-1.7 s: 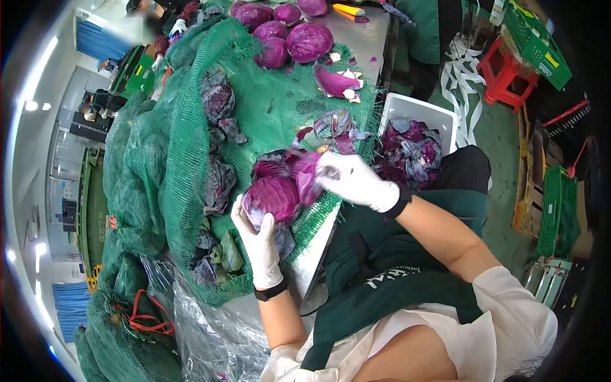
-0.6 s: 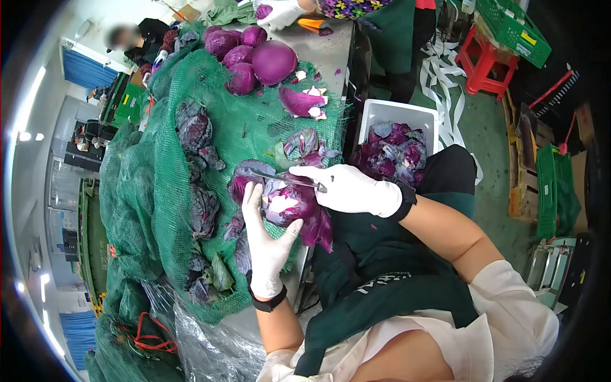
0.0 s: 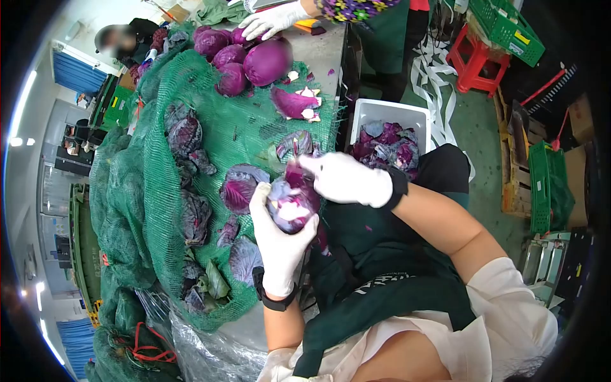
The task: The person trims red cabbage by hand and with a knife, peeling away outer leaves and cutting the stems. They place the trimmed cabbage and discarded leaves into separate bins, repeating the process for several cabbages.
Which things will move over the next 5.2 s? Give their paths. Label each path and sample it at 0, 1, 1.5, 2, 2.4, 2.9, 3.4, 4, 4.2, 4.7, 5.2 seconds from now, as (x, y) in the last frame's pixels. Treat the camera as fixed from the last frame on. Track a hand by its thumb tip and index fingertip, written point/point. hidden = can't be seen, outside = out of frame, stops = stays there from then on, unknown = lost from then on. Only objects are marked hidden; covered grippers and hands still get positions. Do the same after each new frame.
red cabbage: (292, 205) (297, 214) (286, 214) (288, 218) (276, 225) (276, 219) (284, 205) (293, 205) (279, 213) (263, 213) (286, 197)
trimming knife: (304, 167) (282, 197) (300, 170) (297, 165) (263, 228) (295, 162) (272, 160) (282, 154) (307, 127) (275, 162) (283, 196)
purple cabbage leaf: hidden hidden hidden hidden hidden hidden hidden (303, 171) (322, 168) (323, 155) (323, 155)
left hand: (315, 220)/(269, 188) (317, 227)/(275, 191) (301, 237)/(260, 202) (305, 242)/(263, 204) (296, 243)/(251, 209) (285, 243)/(239, 207) (306, 216)/(246, 189) (313, 219)/(264, 188) (293, 229)/(247, 201) (281, 241)/(230, 197) (312, 214)/(257, 180)
right hand: (320, 179)/(296, 161) (314, 210)/(310, 196) (300, 183)/(306, 167) (317, 175)/(321, 172) (297, 229)/(276, 206) (308, 184)/(304, 163) (296, 165)/(296, 160) (309, 160)/(311, 154) (316, 144)/(319, 135) (280, 181)/(278, 186) (316, 191)/(292, 162)

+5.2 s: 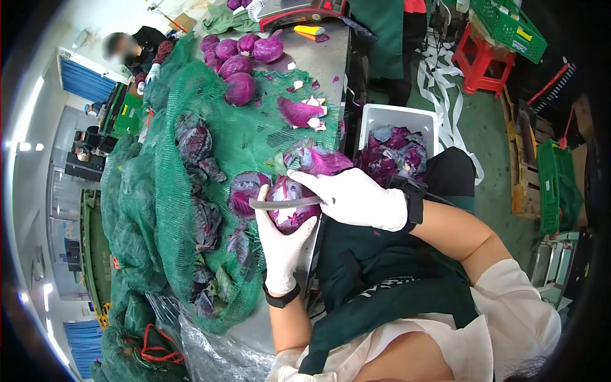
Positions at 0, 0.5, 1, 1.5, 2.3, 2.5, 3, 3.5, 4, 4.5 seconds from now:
red cabbage: (292, 204) (310, 202) (298, 204) (302, 195) (298, 200) (301, 203) (299, 205) (299, 199) (307, 204) (301, 201)
trimming knife: (289, 203) (293, 207) (297, 210) (292, 196) (286, 176) (305, 162) (282, 189) (291, 213) (302, 128) (306, 163)
left hand: (317, 220)/(264, 188) (324, 220)/(282, 183) (320, 222)/(274, 183) (320, 215)/(277, 178) (319, 220)/(276, 179) (321, 229)/(279, 183) (316, 229)/(273, 180) (321, 224)/(280, 188) (318, 230)/(296, 200) (312, 228)/(288, 198)
right hand: (321, 198)/(297, 170) (318, 138)/(303, 124) (332, 208)/(298, 172) (323, 149)/(308, 124) (318, 180)/(292, 169) (313, 177)/(295, 165) (308, 195)/(293, 180) (314, 193)/(310, 185) (314, 147)/(321, 142) (295, 169)/(299, 170)

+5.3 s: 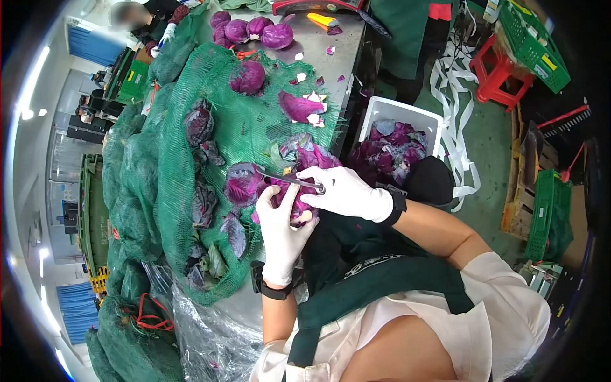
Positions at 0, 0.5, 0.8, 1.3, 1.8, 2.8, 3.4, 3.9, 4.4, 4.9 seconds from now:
red cabbage: (294, 202) (290, 199) (290, 198) (282, 192) (277, 189) (291, 201) (287, 206) (280, 210) (289, 208) (294, 209)
trimming knife: (293, 180) (294, 182) (288, 188) (278, 175) (270, 156) (300, 178) (282, 173) (312, 144) (298, 180) (307, 175)
left hand: (312, 222)/(295, 185) (306, 220)/(281, 185) (307, 220)/(292, 182) (298, 205)/(279, 177) (296, 200)/(270, 171) (306, 223)/(283, 190) (299, 233)/(274, 205) (296, 232)/(260, 199) (307, 232)/(278, 196) (307, 230)/(291, 196)
right hand: (306, 201)/(303, 175) (304, 203)/(304, 174) (309, 202)/(295, 171) (302, 185)/(287, 165) (289, 179)/(280, 164) (308, 191)/(309, 182) (291, 193)/(295, 168) (326, 156)/(334, 153) (303, 203)/(301, 183) (317, 205)/(305, 184)

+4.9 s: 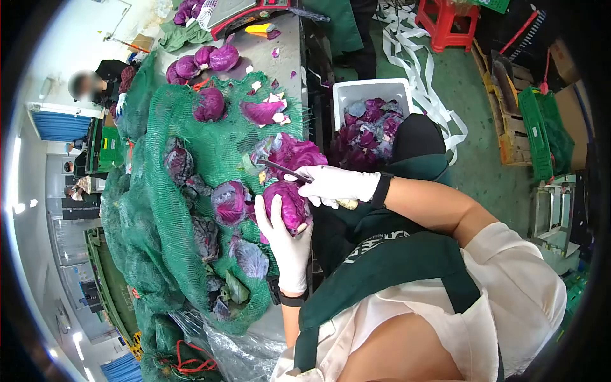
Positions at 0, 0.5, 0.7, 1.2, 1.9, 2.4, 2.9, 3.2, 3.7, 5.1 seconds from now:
red cabbage: (285, 207) (288, 206) (294, 204) (245, 213) (241, 132) (222, 84) stops
red cabbage: (179, 162) (179, 162) (179, 162) (179, 162) (179, 162) (179, 162) (180, 164) (198, 170) (273, 203) (278, 211)
trimming knife: (288, 172) (290, 175) (293, 173) (318, 126) (261, 100) (306, 80) (333, 164) (316, 152) (284, 191) (286, 196)
left hand: (308, 225)/(278, 195) (311, 219)/(285, 195) (313, 219)/(291, 193) (220, 237)/(228, 210) (218, 135)/(232, 128) (204, 104)/(218, 95) (195, 167)/(172, 159) (218, 180)/(181, 161) (293, 214)/(253, 193) (306, 217)/(252, 202)
right hand: (307, 196)/(290, 181) (311, 200)/(294, 182) (315, 199)/(296, 179) (332, 145)/(317, 129) (255, 117)/(259, 115) (312, 107)/(306, 100) (351, 174)/(341, 167) (337, 164)/(321, 148) (315, 194)/(308, 187) (309, 211)/(286, 182)

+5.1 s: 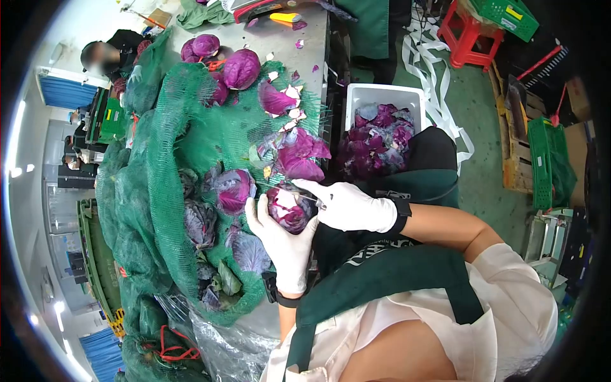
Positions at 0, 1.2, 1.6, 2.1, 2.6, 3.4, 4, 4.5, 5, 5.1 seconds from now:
red cabbage: (288, 209) (275, 238) (278, 217) (272, 221) (278, 213) (269, 209) (294, 209) (296, 207) (298, 212) (291, 214)
trimming knife: (296, 194) (308, 156) (265, 206) (309, 146) (264, 197) (278, 175) (288, 193) (291, 200) (294, 149) (291, 155)
left hand: (314, 218)/(261, 196) (289, 242)/(242, 230) (305, 221)/(250, 203) (289, 242)/(244, 207) (302, 226)/(252, 198) (271, 228)/(243, 199) (322, 229)/(265, 197) (323, 218)/(265, 196) (320, 224)/(271, 196) (315, 228)/(265, 200)
right hand: (318, 212)/(298, 179) (317, 162)/(311, 161) (296, 216)/(287, 193) (314, 168)/(310, 151) (293, 196)/(290, 188) (299, 193)/(283, 185) (318, 202)/(292, 181) (322, 201)/(289, 177) (316, 163)/(296, 151) (317, 151)/(300, 142)

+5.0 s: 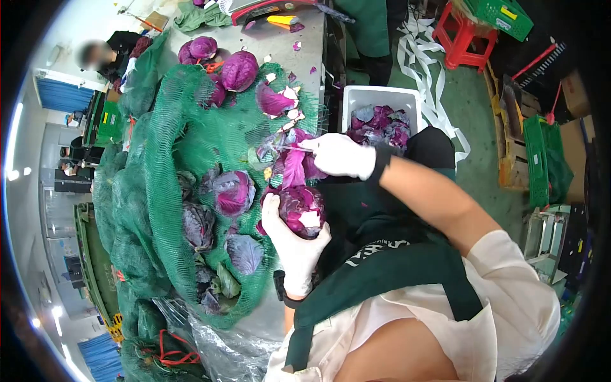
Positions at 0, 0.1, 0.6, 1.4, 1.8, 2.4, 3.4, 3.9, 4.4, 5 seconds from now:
red cabbage: (299, 211) (292, 213) (290, 213) (271, 214) (283, 216) (256, 224) (262, 193) (262, 212) (278, 210) (258, 226)
trimming knife: (293, 149) (290, 156) (270, 198) (246, 210) (264, 183) (318, 122) (281, 153) (287, 170) (269, 226) (340, 122)
left hand: (320, 223)/(271, 195) (316, 228)/(265, 200) (315, 224)/(267, 201) (291, 223)/(248, 206) (308, 228)/(260, 205) (242, 249)/(234, 218) (230, 220)/(239, 186) (243, 239)/(238, 200) (304, 227)/(253, 196) (235, 255)/(236, 212)
right hand: (314, 163)/(295, 151) (316, 151)/(299, 142) (298, 210)/(299, 190) (280, 216)/(278, 203) (286, 200)/(290, 185) (328, 140)/(336, 129) (295, 176)/(295, 165) (297, 207)/(279, 177) (297, 213)/(287, 201) (344, 141)/(345, 137)

